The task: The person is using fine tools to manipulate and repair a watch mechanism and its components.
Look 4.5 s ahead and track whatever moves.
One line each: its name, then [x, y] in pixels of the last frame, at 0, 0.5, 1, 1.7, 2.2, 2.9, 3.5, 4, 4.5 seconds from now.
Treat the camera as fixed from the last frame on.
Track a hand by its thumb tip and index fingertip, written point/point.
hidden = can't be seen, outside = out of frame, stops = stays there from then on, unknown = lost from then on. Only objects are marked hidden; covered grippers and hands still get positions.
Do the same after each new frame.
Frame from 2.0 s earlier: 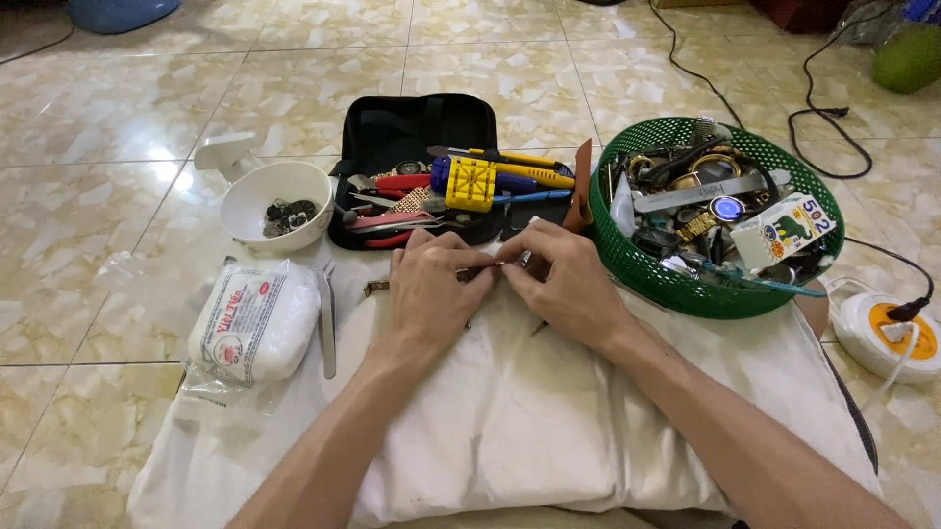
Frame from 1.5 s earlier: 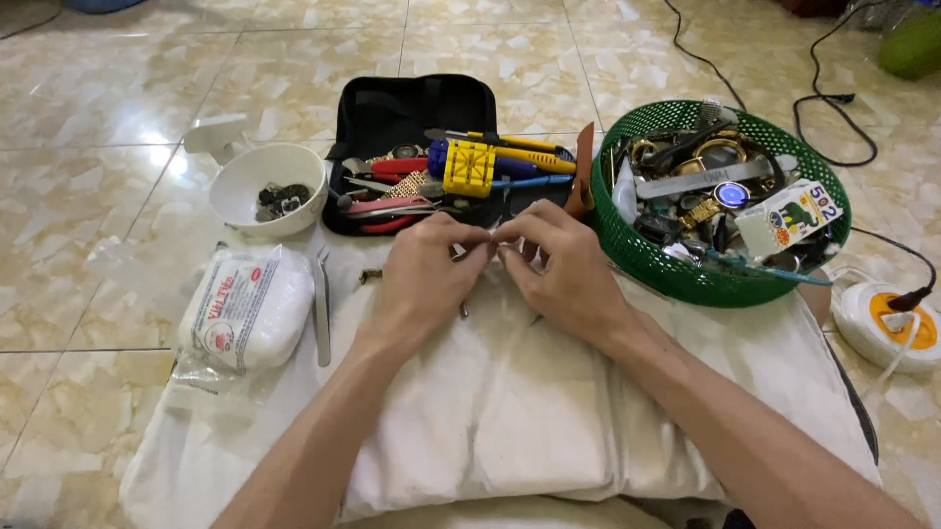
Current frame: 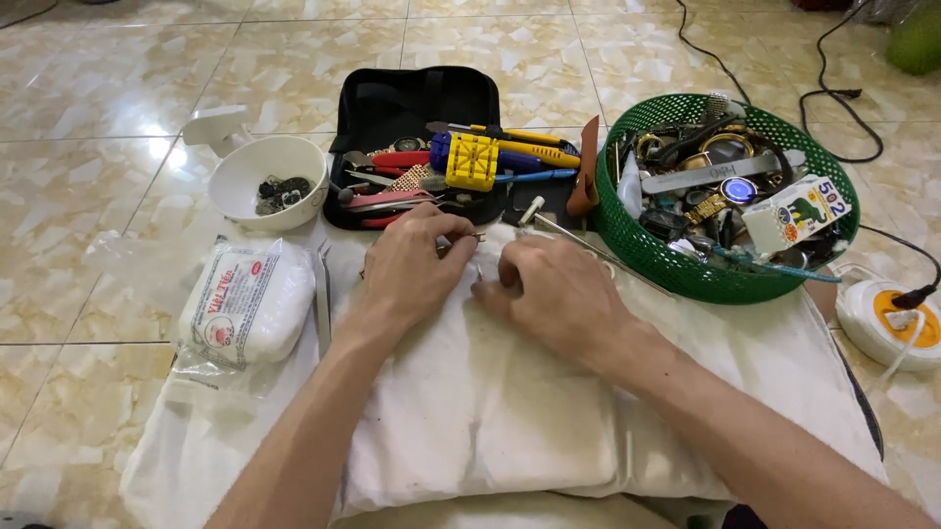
small watchmaker's hammer: [544, 219] [544, 219] [536, 213] [499, 231] [496, 238] [498, 227] [495, 240] [499, 241] [497, 230]
silver pin punch: [479, 276] [493, 256] [507, 267] stops
left hand: [465, 242]/[472, 239] [472, 246]/[473, 245] [475, 252]/[475, 252] [467, 260]/[475, 251] stops
right hand: [483, 291]/[514, 291] [504, 256]/[517, 266] [552, 222]/[561, 220] [520, 233]/[511, 230] [514, 236]/[508, 237] [519, 229]/[511, 228] [513, 243]/[508, 245] [521, 234]/[513, 238] [518, 232]/[512, 230]

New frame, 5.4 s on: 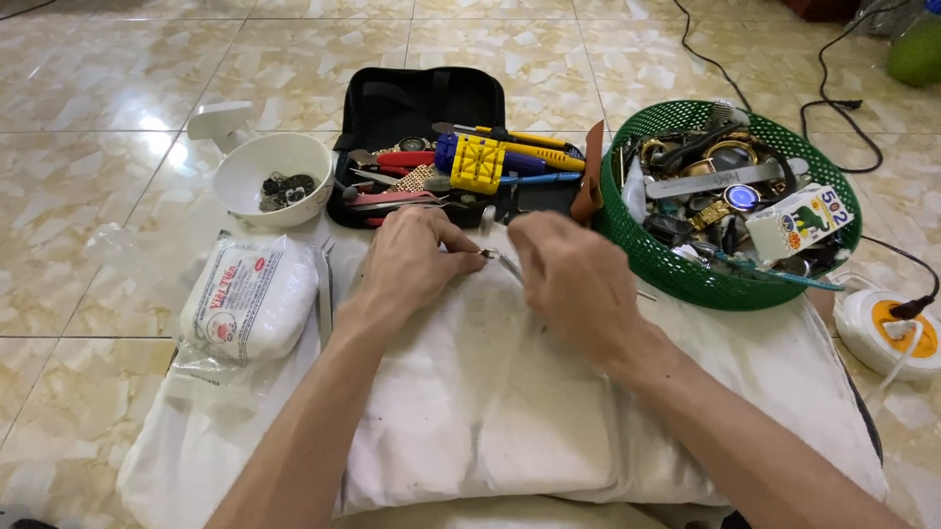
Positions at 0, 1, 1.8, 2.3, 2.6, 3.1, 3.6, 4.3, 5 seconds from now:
small watchmaker's hammer: [500, 225] [527, 207] [518, 217] stops
small metal watch clasp piece: hidden [530, 243] [531, 243] [532, 243] [528, 241] [527, 245] [501, 236] [506, 235] [517, 242]
left hand: [471, 264]/[478, 256] [471, 261]/[474, 252] [474, 254]/[486, 246] [485, 252]/[486, 246] [482, 250]/[488, 246] [475, 247]/[482, 246] [475, 248]/[485, 243] [492, 245]/[499, 241] [492, 249]/[497, 246]
right hand: [508, 239]/[508, 224] [542, 211]/[533, 206] [495, 248]/[491, 235] [555, 248]/[538, 246] [540, 249]/[530, 240] [532, 252]/[522, 244] [517, 246]/[501, 229] [516, 245]/[507, 234] [531, 254]/[518, 239]

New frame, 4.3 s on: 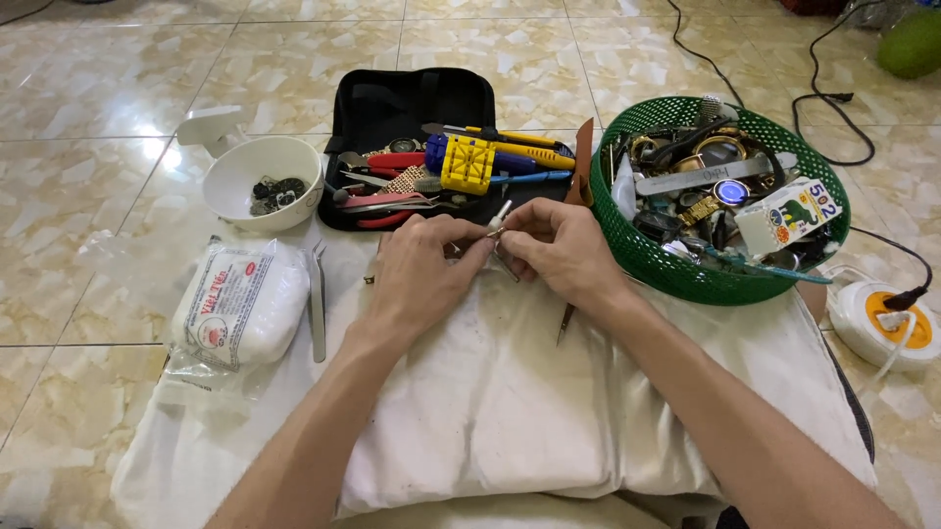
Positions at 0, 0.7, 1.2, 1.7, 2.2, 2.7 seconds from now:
right hand: [509, 245]/[500, 234] [524, 254]/[510, 239] [527, 259]/[518, 253] [518, 251]/[501, 236] stops

